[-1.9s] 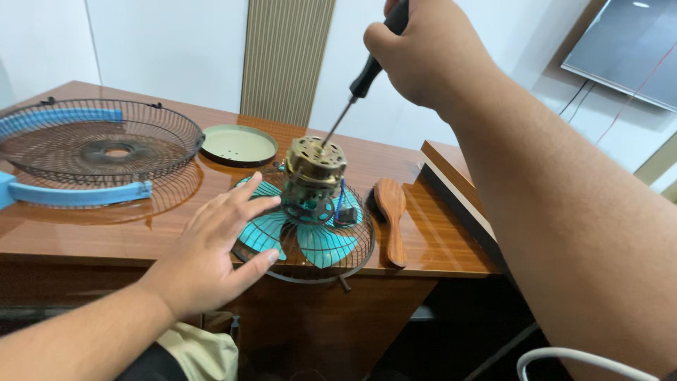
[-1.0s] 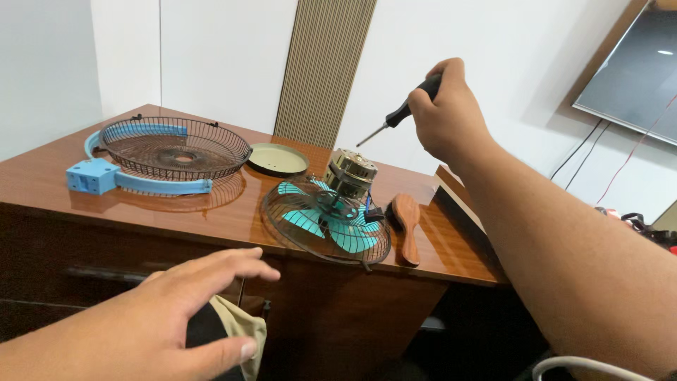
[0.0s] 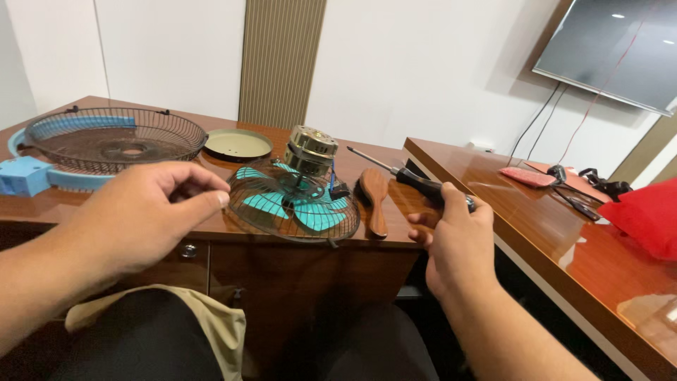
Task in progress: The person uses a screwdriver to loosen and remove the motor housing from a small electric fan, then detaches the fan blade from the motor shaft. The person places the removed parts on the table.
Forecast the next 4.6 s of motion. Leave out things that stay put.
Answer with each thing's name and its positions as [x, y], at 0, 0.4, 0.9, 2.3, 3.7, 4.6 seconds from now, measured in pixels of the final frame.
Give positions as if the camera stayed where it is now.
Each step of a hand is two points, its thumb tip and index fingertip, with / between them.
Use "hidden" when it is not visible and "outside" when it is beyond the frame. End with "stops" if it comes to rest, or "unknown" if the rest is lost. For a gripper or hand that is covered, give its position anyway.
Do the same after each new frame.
black-handled screwdriver: [413, 180] [399, 196] [398, 195] [392, 201] [401, 184] [371, 190]
fan motor assembly with teal blades and grille: [301, 187] [301, 187] [302, 172] stops
left hand: [220, 202]/[219, 201] [289, 130]/[281, 136] [321, 120]/[316, 122] [250, 132]/[244, 135] [275, 242]/[296, 195] [278, 244]/[297, 194]
right hand: [450, 186]/[452, 194] [429, 201]/[430, 211] [430, 199]/[430, 211] [427, 204]/[425, 217] [421, 196]/[442, 188] [393, 198]/[417, 180]

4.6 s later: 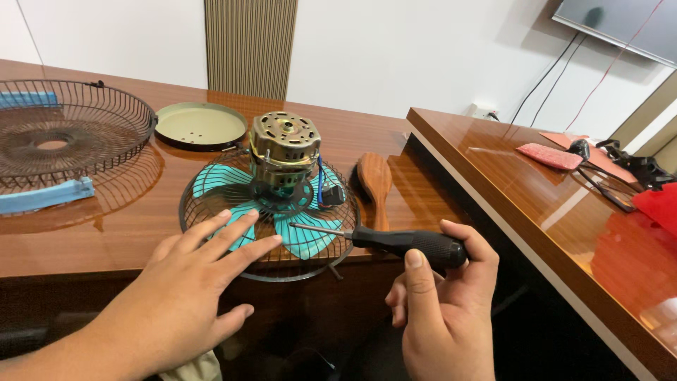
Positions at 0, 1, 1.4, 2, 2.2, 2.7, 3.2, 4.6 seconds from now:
black-handled screwdriver: [379, 239] [342, 173] [332, 174] [331, 180] [336, 186] [337, 193] [328, 189] [406, 230]
left hand: [247, 308]/[271, 236] [246, 316]/[272, 237] [246, 315]/[272, 238] [246, 316]/[271, 236] [248, 316]/[272, 237] [248, 312]/[273, 236] [249, 315]/[271, 236] [234, 342]/[262, 259]
right hand: [413, 256]/[447, 226] [361, 168]/[372, 98] [332, 148]/[337, 81] [335, 163]/[345, 112] [348, 171]/[356, 132] [340, 161]/[366, 149] [322, 153]/[346, 137] [461, 214]/[478, 205]

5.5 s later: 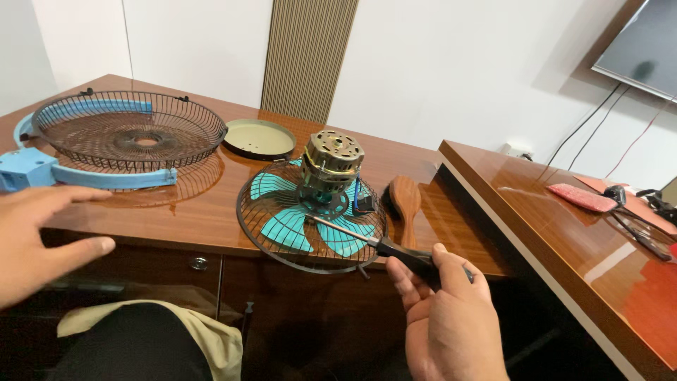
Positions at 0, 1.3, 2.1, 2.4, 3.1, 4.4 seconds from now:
black-handled screwdriver: [391, 250] [440, 220] [431, 223] [434, 209] [419, 193] [416, 184]
fan motor assembly with teal blades and grille: [322, 200] [330, 183] stops
left hand: [104, 246]/[98, 197] [334, 187]/[306, 123] [354, 164]/[332, 126] [353, 169]/[331, 133] [346, 163]/[328, 135] [347, 171]/[319, 132]
right hand: [443, 250]/[441, 254] [479, 232]/[485, 234] [474, 229]/[481, 230] [477, 221]/[486, 224] [445, 211]/[469, 199] [460, 186]/[446, 185]

